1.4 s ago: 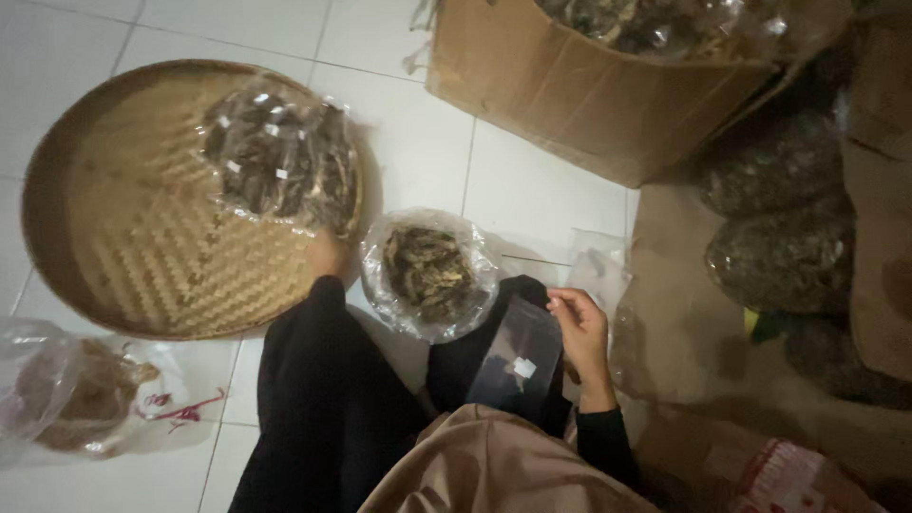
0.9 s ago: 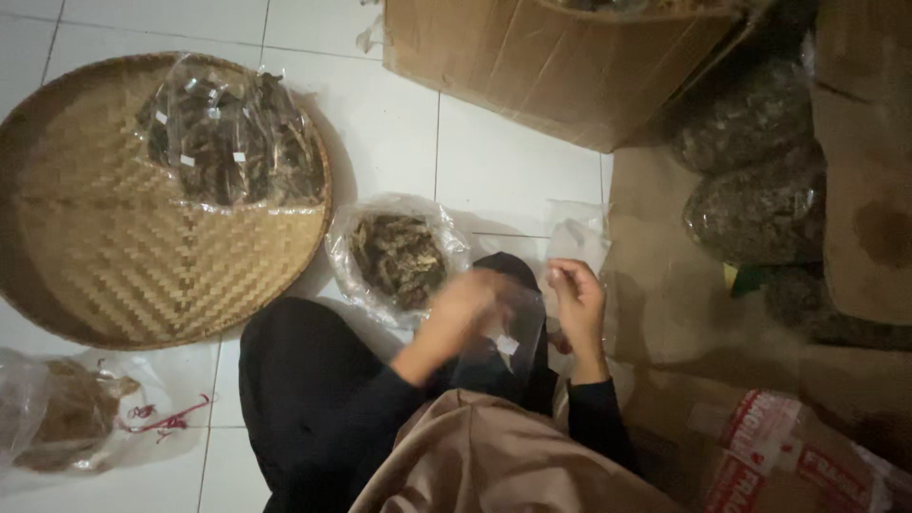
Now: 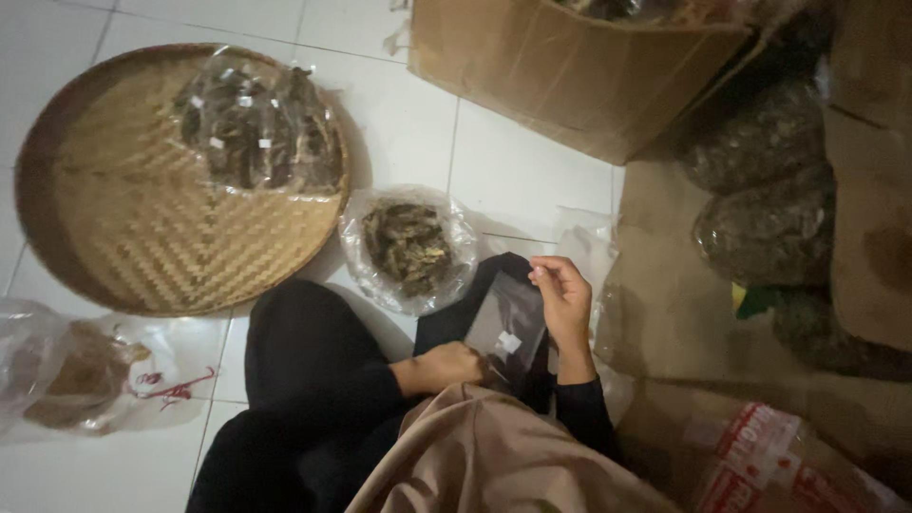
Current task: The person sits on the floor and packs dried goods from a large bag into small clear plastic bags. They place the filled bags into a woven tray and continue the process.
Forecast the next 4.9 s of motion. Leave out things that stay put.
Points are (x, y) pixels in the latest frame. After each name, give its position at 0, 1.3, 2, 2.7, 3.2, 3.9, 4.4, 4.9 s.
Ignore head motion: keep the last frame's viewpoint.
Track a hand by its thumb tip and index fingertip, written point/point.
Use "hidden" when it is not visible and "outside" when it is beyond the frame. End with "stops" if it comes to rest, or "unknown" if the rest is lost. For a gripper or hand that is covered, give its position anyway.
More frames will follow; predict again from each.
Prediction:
small clear plastic bag: (506, 331) (457, 233) (391, 278) (305, 282) (317, 272) (353, 251) (322, 257) (321, 261)
bunch of dried brown strips: hidden hidden hidden (413, 226) (413, 222) (405, 226) (388, 219) (394, 219)
left hand: (473, 382)/(472, 377) (459, 265)/(436, 209) (365, 291)/(348, 229) (234, 284)/(255, 269) (258, 272)/(281, 259) (307, 243)/(330, 237) (270, 259)/(304, 236) (271, 262)/(308, 236)
right hand: (538, 269)/(534, 261) (466, 250)/(453, 212) (361, 295)/(341, 248) (418, 217)/(386, 196) (424, 220)/(403, 201) (419, 239)/(402, 222) (419, 231)/(398, 223) (396, 228)/(386, 222)

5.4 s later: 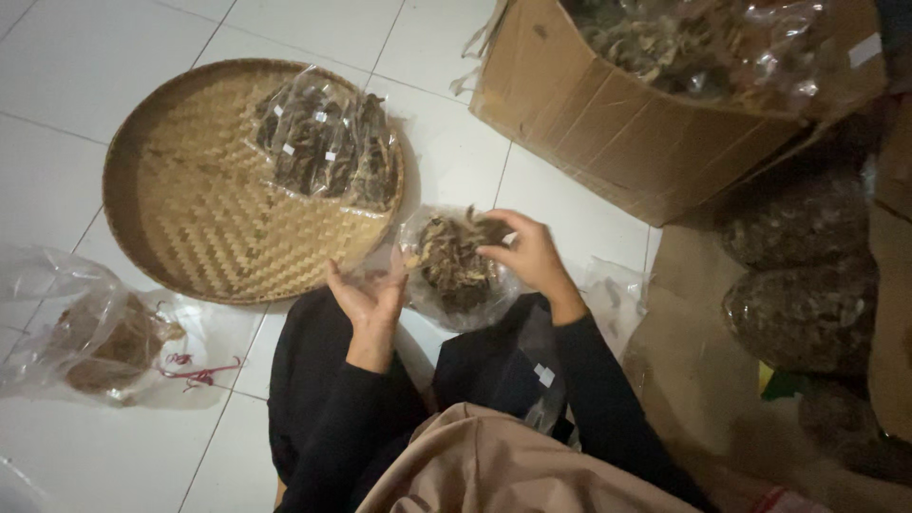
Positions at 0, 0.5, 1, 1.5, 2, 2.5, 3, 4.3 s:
small clear plastic bag: (373, 266) (398, 257) (405, 250) (401, 245) (411, 245) (411, 246) (406, 237) (392, 210)
bunch of dried brown strips: (462, 239) (492, 225) (472, 225) (471, 223) (454, 234) (439, 247) (440, 242) (401, 214)
left hand: (328, 261)/(363, 240) (350, 252)/(385, 245) (365, 246)/(396, 240) (351, 248)/(385, 232) (361, 246)/(391, 225) (366, 245)/(411, 227) (345, 240)/(387, 209) (349, 209)/(369, 187)
right hand: (480, 256)/(479, 220) (520, 249)/(515, 201) (495, 243)/(476, 201) (478, 237)/(479, 202) (465, 241)/(462, 207) (474, 238)/(472, 226) (484, 262)/(481, 240) (450, 272)/(443, 255)

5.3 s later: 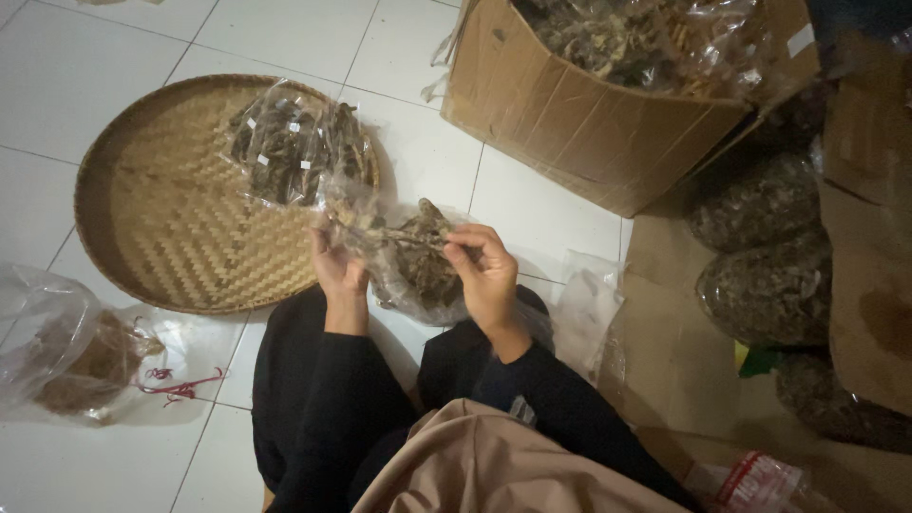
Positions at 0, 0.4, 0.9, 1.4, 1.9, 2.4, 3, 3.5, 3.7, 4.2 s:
small clear plastic bag: (363, 228) (371, 223) (388, 226) (362, 231) (352, 236) (354, 241) (345, 242) (352, 243) stops
bunch of dried brown strips: (385, 232) (379, 226) (390, 226) (362, 235) (352, 244) (353, 248) (345, 249) (351, 251) (364, 252) (360, 249)
small bunch of dried brown strips: hidden hidden hidden hidden hidden hidden hidden hidden (432, 274) (467, 235)
left hand: (315, 224)/(330, 207) (330, 232)/(346, 213) (362, 224)/(381, 204) (336, 235)/(352, 230) (323, 244)/(340, 226) (325, 250)/(340, 231) (315, 252)/(332, 235) (322, 251)/(340, 235) (335, 250)/(354, 235) (335, 253)/(352, 238)
right hand: (446, 249)/(447, 240) (434, 252)/(434, 233) (436, 251)/(411, 228) (416, 247)/(398, 238) (426, 290)/(409, 277) (455, 259)/(443, 227) (410, 293)/(412, 280) (429, 308)/(408, 290) (422, 313)/(412, 302) (468, 249)/(477, 227)

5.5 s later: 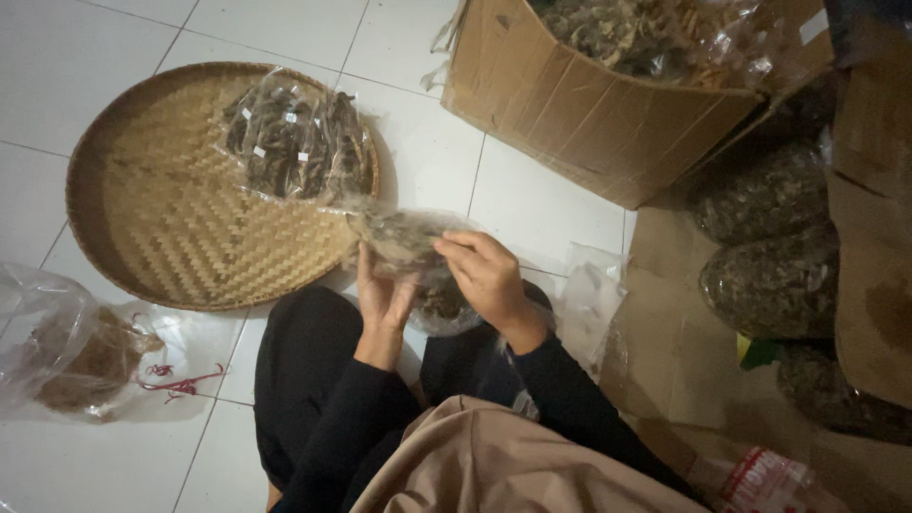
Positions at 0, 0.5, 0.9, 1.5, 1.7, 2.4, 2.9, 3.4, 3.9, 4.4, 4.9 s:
small clear plastic bag: (393, 238) (363, 240) (373, 245) (395, 244) (387, 245) (362, 246) (396, 246) (350, 229) (336, 182) (337, 171) (333, 181)
small bunch of dried brown strips: (419, 235) (387, 241) hidden hidden hidden hidden hidden hidden hidden hidden hidden
left hand: (359, 243)/(388, 225) (322, 246)/(340, 226) (336, 249)/(356, 228) (372, 246)/(392, 233) (372, 251)/(390, 241) (336, 249)/(348, 242) (368, 249)/(392, 231) (318, 237)/(335, 229) (299, 183)/(316, 167) (318, 194)/(321, 189) (431, 278)/(391, 248)
right hand: (448, 256)/(442, 243) (452, 254)/(433, 238) (430, 274)/(418, 261) (430, 249)/(436, 248) (422, 255)/(410, 239) (453, 278)/(448, 265) (446, 251)/(442, 239) (446, 263)/(430, 245) (514, 305)/(509, 298) (436, 269)/(431, 253) (444, 271)/(450, 254)

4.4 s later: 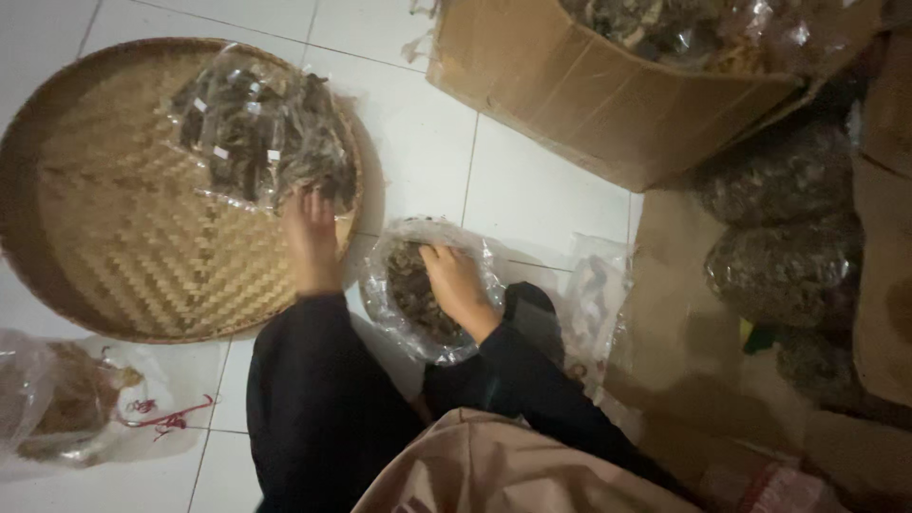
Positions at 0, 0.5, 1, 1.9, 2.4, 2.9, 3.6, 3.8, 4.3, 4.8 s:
small clear plastic bag: (315, 165) (312, 184) stops
left hand: (296, 191)/(298, 183) (430, 286)/(383, 255) (442, 279)/(426, 243) (446, 285)/(401, 235) (448, 282)/(413, 232) (435, 279)/(415, 227) (410, 264)/(403, 228) (404, 260)/(391, 221) (425, 266)/(410, 234) (408, 260)/(393, 232)
right hand: (433, 268)/(425, 252) (442, 274)/(448, 255) (450, 274)/(451, 257) (437, 264)/(437, 240) (450, 259)/(456, 241) (456, 248)/(446, 240) (474, 233)/(465, 225) (453, 249)/(459, 217) (438, 266)/(447, 250) (438, 270)/(440, 242)

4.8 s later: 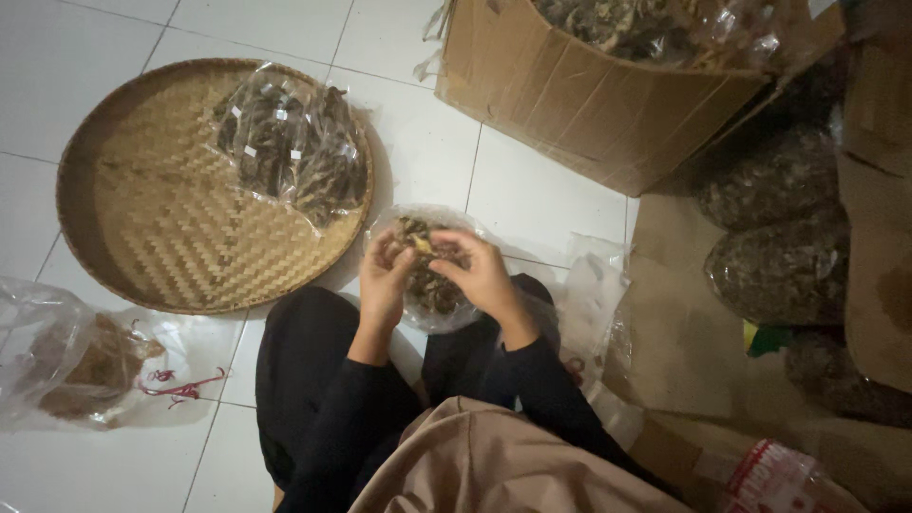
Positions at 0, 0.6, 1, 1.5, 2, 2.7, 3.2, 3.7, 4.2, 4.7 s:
small clear plastic bag: hidden hidden (521, 353) (521, 353) (520, 349) (523, 355) (497, 376) (405, 226) (447, 229) (424, 280)
left hand: (412, 252)/(399, 227) (364, 266)/(307, 238) (356, 487)/(315, 475) (448, 395)/(458, 381) (505, 398)/(512, 390) (512, 369)/(512, 337) (465, 415)/(475, 408) (400, 251)/(400, 239) (449, 278)/(450, 270) (433, 289)/(380, 243)
right hand: (437, 257)/(440, 232) (476, 242)/(476, 227) (568, 257)/(571, 247) (578, 273)/(580, 265) (572, 270)/(571, 263) (583, 266)/(591, 250) (546, 277)/(548, 256) (502, 306)/(484, 294) (471, 275)/(462, 236) (410, 304)/(390, 268)

